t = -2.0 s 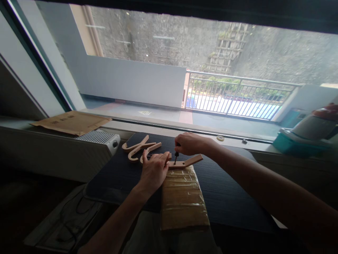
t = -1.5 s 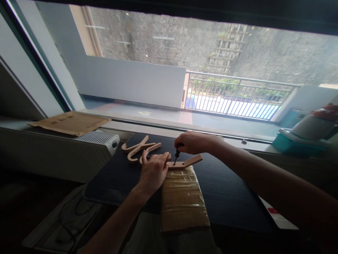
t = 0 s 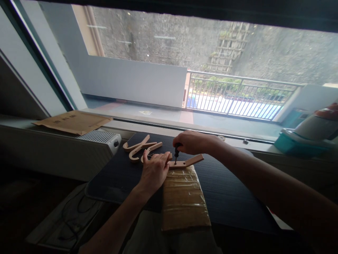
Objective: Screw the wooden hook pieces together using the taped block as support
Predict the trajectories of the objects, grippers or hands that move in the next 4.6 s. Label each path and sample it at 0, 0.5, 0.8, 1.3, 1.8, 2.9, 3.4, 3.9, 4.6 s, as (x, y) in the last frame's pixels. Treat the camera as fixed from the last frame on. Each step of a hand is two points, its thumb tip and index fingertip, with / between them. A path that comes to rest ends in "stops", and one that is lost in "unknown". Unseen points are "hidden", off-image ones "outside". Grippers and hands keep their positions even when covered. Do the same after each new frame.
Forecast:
left hand: (168, 163)/(171, 155) (168, 163)/(171, 155) (168, 163)/(172, 155) (168, 163)/(171, 155) (169, 163)/(172, 155) (167, 165)/(172, 160) (164, 170)/(169, 161) stops
right hand: (181, 149)/(176, 151) (178, 147)/(178, 148) (181, 148)/(175, 150) (177, 146)/(177, 148) (180, 147)/(177, 151) (178, 148)/(179, 150) (176, 154)/(175, 157) (175, 154)/(176, 156) (168, 152)/(171, 154)

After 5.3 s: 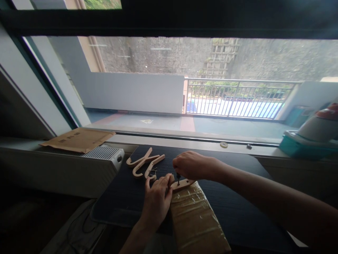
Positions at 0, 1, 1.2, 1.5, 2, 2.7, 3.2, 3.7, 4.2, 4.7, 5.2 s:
small black screwdriver: (178, 176) (180, 175) (181, 175) (179, 177) (180, 176) (179, 174) (179, 179) (181, 168) (180, 174) stops
right hand: (178, 171)/(179, 173) (178, 167)/(180, 170) (180, 168)/(183, 172) (181, 174)/(180, 178) (178, 171)/(182, 172) (176, 168)/(180, 170) (180, 175)/(181, 178) (184, 165)/(181, 169) (182, 168)/(182, 173) (181, 171)/(181, 175) (183, 169)/(180, 173)

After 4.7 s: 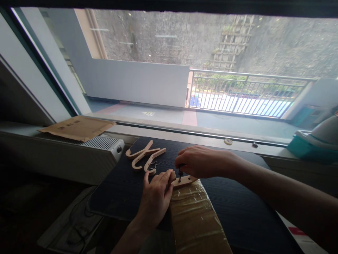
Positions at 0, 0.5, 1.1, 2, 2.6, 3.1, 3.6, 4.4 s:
right hand: (184, 168)/(182, 172) (186, 166)/(182, 170) (178, 168)/(181, 171) (177, 165)/(183, 168) (179, 169)/(183, 172) (183, 171)/(184, 174) (184, 169)/(182, 173) (180, 168)/(177, 170)

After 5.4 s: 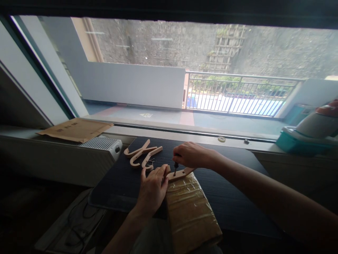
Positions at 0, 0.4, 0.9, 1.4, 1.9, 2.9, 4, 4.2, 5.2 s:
right hand: (174, 159)/(176, 161) (177, 163)/(176, 167) (173, 158)/(178, 161) (173, 159)/(175, 161) (178, 163)/(179, 166) (177, 161)/(178, 164) (172, 156)/(178, 160) (177, 162)/(177, 164) (175, 164)/(173, 167)

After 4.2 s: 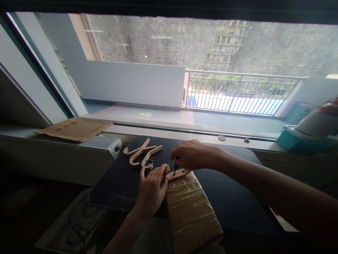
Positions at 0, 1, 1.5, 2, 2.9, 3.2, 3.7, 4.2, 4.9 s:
right hand: (177, 161)/(177, 164) (174, 163)/(172, 167) (171, 156)/(175, 159) (170, 163)/(173, 165) (174, 163)/(179, 166) (171, 159)/(178, 162) (175, 165)/(176, 167) (170, 160)/(178, 163) (171, 157)/(175, 159)

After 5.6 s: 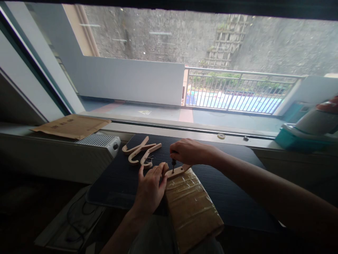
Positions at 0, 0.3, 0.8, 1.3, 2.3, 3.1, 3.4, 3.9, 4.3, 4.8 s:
small black screwdriver: (174, 163) (174, 164) (173, 165) (174, 163) (174, 163) (175, 164) (175, 168) (171, 168) (172, 171) (173, 164)
right hand: (172, 156)/(175, 159) (171, 154)/(175, 158) (174, 162)/(174, 165) (171, 158)/(174, 156) (174, 159)/(176, 158) (171, 158)/(176, 159) (178, 166)/(178, 169) (163, 158)/(165, 158) (172, 167)/(172, 167) (170, 157)/(176, 158)

